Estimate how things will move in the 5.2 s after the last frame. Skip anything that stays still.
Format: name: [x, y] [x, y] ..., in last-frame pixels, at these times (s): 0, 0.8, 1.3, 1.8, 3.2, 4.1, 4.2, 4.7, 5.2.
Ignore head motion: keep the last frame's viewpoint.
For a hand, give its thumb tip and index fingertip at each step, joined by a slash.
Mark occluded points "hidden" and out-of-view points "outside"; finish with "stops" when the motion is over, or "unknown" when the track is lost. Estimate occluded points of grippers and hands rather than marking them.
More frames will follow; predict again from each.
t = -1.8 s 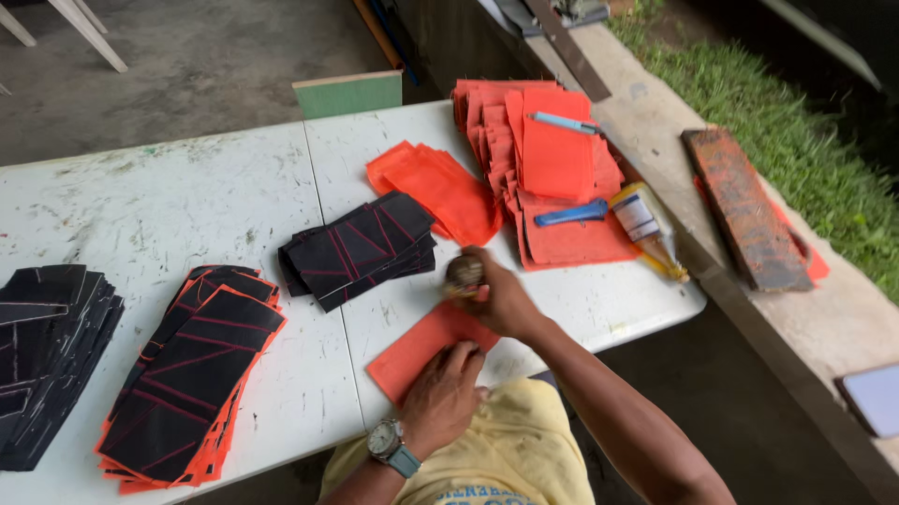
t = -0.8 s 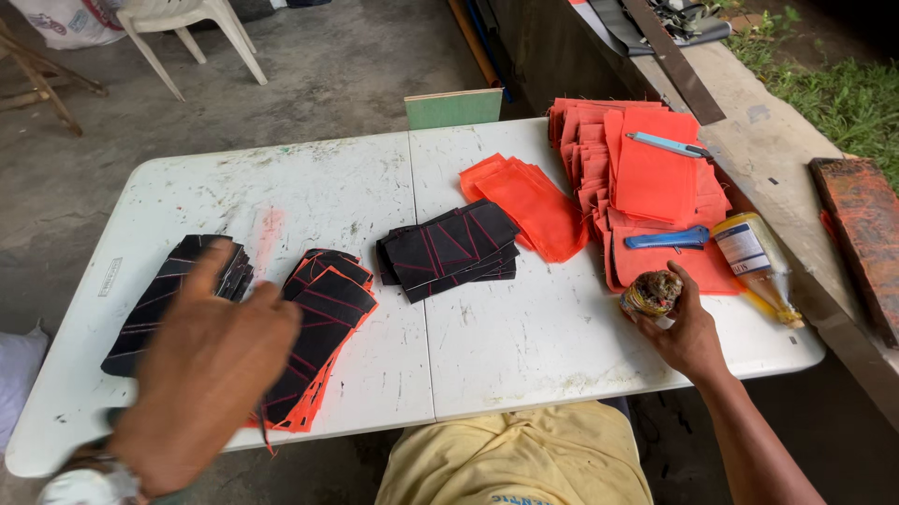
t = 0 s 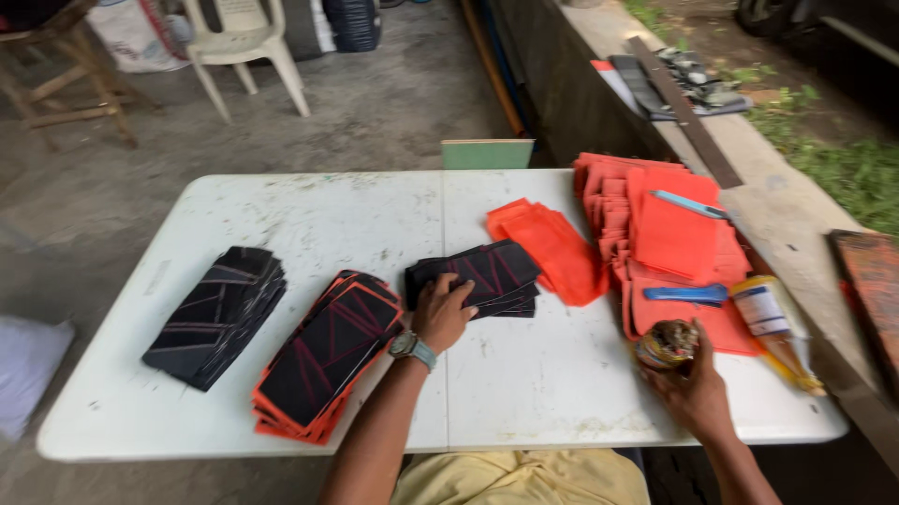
black stitched panel: [475, 272] [569, 360] [548, 367] [560, 366] [520, 371] [537, 378] stops
left hand: [471, 309]/[468, 285] [508, 354]/[511, 333] [360, 376]/[305, 323] [400, 343]/[403, 315] [569, 293]/[567, 282] [594, 278]/[585, 285] [591, 279]/[583, 284] [584, 283]/[580, 289] [573, 292]/[565, 295]
right hand: [642, 370]/[697, 319] [546, 380]/[569, 334] [547, 384]/[547, 357] [573, 385]/[563, 362] [540, 368]/[543, 325] [546, 362]/[555, 333] [554, 352]/[564, 330] [561, 326]/[583, 300] [572, 329]/[578, 313]

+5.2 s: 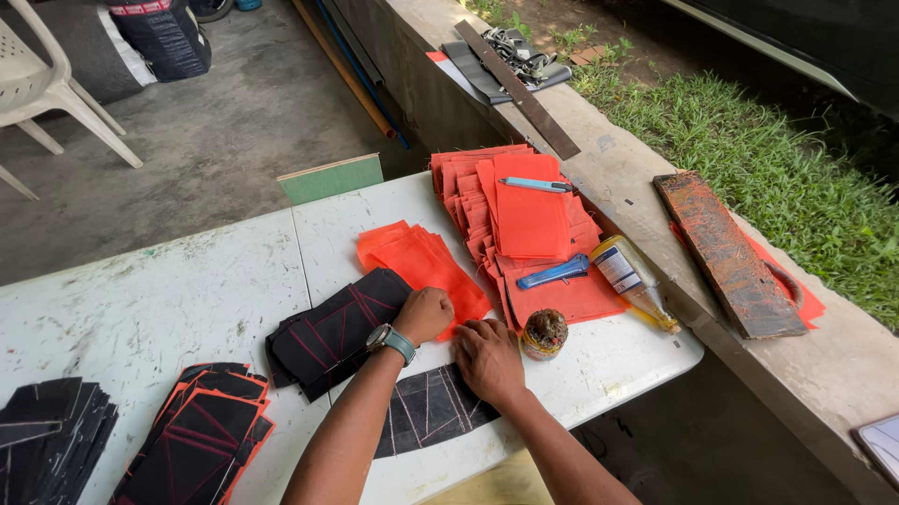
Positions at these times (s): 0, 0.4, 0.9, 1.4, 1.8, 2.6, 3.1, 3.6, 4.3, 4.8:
thin orange fabric sheet: [428, 269] [427, 267] [429, 270] [430, 273] [346, 264] [384, 373] [410, 410] [413, 404] [417, 384] [421, 407]
left hand: [453, 304]/[447, 309] [481, 301]/[470, 297] [462, 295]/[457, 299] [445, 297]/[442, 300] [301, 260]/[306, 258] [269, 383]/[303, 376] [342, 452]/[331, 411] [354, 455]/[354, 437] [355, 434]/[345, 405] [367, 459]/[340, 412]
right hand: [456, 349]/[460, 328] [459, 353]/[460, 334] [461, 349]/[468, 320] [452, 351]/[461, 312] [449, 354]/[455, 323] [445, 366]/[433, 348] [473, 398]/[473, 384] [479, 388]/[480, 376] [490, 383]/[498, 365] [489, 410]/[507, 382]

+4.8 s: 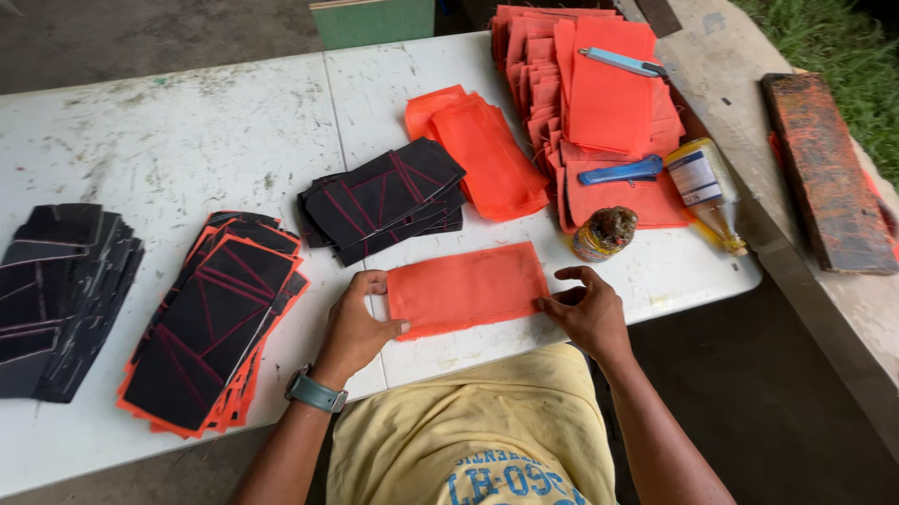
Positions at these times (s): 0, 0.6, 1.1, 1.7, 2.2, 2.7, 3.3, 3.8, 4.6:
thin orange fabric sheet: [466, 289] [468, 286] [465, 284] [466, 283] [463, 283] [468, 289] [460, 307] [456, 325] [452, 301]
left hand: [407, 327]/[383, 278] [404, 318]/[384, 271] [404, 318]/[378, 261] [415, 337]/[432, 314] [430, 344]/[451, 303] [390, 365]/[403, 323] [382, 384]/[383, 345] [446, 304]/[424, 288] [421, 275]/[408, 259]
right hand: [539, 304]/[560, 281] [542, 305]/[559, 283] [537, 308]/[569, 267] [544, 327]/[515, 297] [543, 346]/[497, 304] [576, 355]/[539, 306] [575, 357]/[547, 309] [455, 319]/[442, 283] [472, 262]/[483, 244]

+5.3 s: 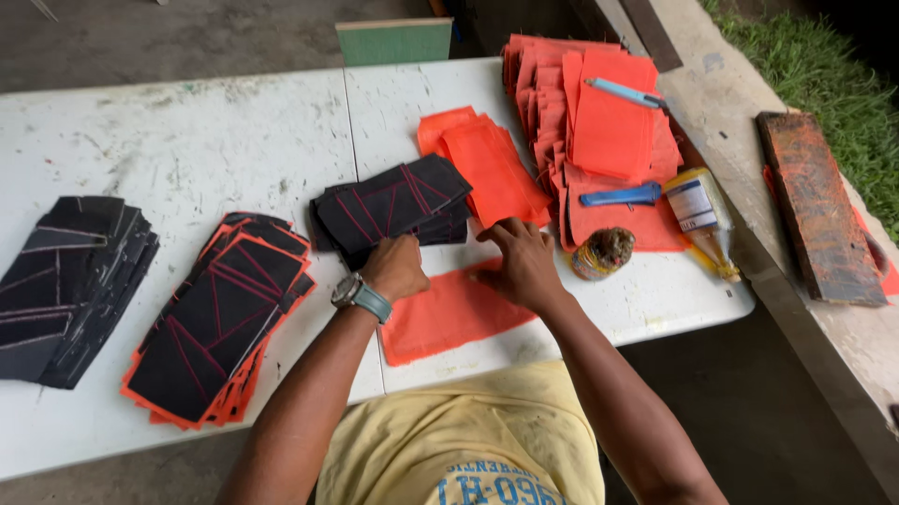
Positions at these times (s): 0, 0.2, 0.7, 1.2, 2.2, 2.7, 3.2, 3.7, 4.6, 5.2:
thin orange fabric sheet: [457, 310] [459, 305] [458, 309] [458, 311] [454, 305] [454, 297] [436, 313] [436, 314] [436, 308] [432, 320]
left hand: [416, 276]/[415, 264] [419, 281]/[416, 266] [373, 284]/[359, 263] [409, 295]/[398, 280] [380, 295]/[362, 274] [379, 280]/[359, 275] [461, 334]/[473, 326] [477, 334]/[479, 329] [497, 326]/[511, 313] [485, 299]/[484, 281]
right hand: [473, 273]/[480, 244] [446, 313]/[442, 290] [434, 328]/[417, 299] [430, 330]/[420, 303] [407, 324]/[403, 294] [393, 298]/[414, 272] [489, 288]/[486, 273] [485, 269]/[487, 239] [500, 267]/[499, 247] [515, 251]/[509, 244]

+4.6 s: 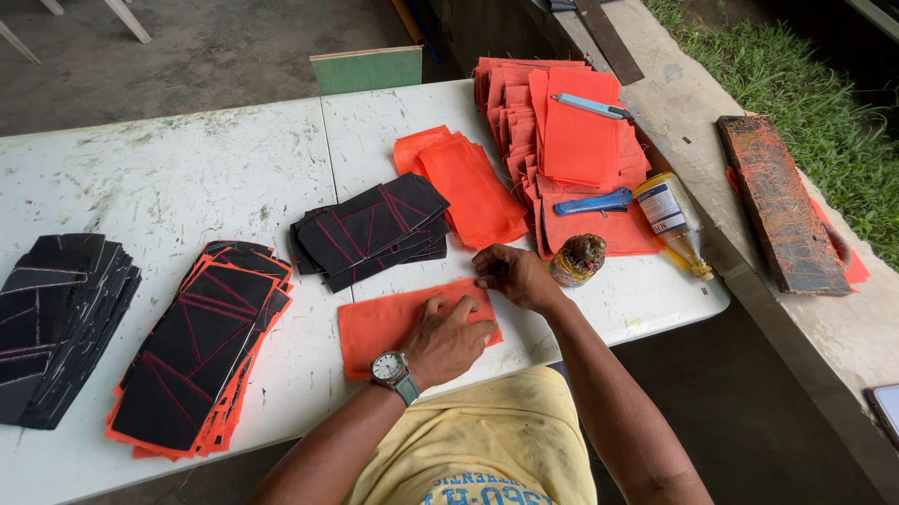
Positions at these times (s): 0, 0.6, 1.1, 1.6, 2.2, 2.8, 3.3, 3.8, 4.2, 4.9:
small glue-crusted bottle with yellow label: [577, 261] [577, 261] [577, 261] [577, 261] [539, 269] [442, 324] [510, 298] [531, 261] [461, 319] [542, 274]
thin orange fabric sheet: [419, 328] [415, 340] [421, 328] [462, 304] [458, 311] [467, 301] [451, 309] [458, 309] stops
left hand: [478, 341]/[492, 328] [465, 315]/[463, 298] [406, 360]/[388, 304] [453, 341]/[421, 291] [405, 339]/[428, 304] [404, 336]/[437, 307] [410, 346]/[436, 302] [407, 351]/[441, 299] [411, 353]/[445, 302] [400, 345]/[438, 303]
right hand: [479, 284]/[477, 265] [492, 268]/[486, 261] [412, 336]/[410, 291] [541, 304]/[572, 261] [523, 293]/[553, 246] [468, 319]/[468, 284] [489, 326]/[497, 293] [512, 290]/[536, 246] [464, 333]/[459, 306] [527, 297]/[552, 255]

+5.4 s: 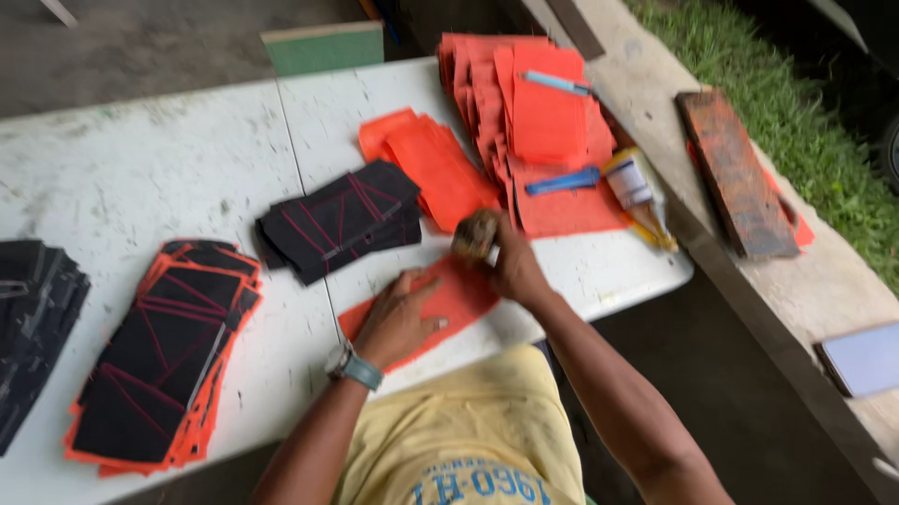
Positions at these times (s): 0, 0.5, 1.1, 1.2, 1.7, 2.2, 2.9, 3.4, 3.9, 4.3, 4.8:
small glue-crusted bottle with yellow label: [476, 237] [469, 273] [477, 246] [473, 237] [513, 341] [508, 357] [445, 230] [456, 201] [472, 311] [470, 316] [461, 319]
thin orange fabric sheet: [424, 309] [421, 314] [423, 316] [423, 311] [438, 318] [433, 333] [430, 298] [432, 294] [428, 287] stops
left hand: [445, 328]/[438, 284] [451, 334]/[437, 282] [451, 333]/[439, 281] [452, 333]/[439, 281] [443, 339]/[444, 313] [421, 352]/[422, 312] [420, 335]/[412, 252] [422, 330]/[412, 248] stops
right hand: [469, 265]/[482, 215] [478, 277]/[478, 232] [472, 274]/[488, 221] [468, 269]/[485, 213] [498, 366]/[513, 310] [499, 397]/[508, 329] [433, 256]/[455, 211] [443, 227]/[469, 181] [462, 340]/[473, 282] [465, 337]/[476, 279] [449, 335]/[468, 282]

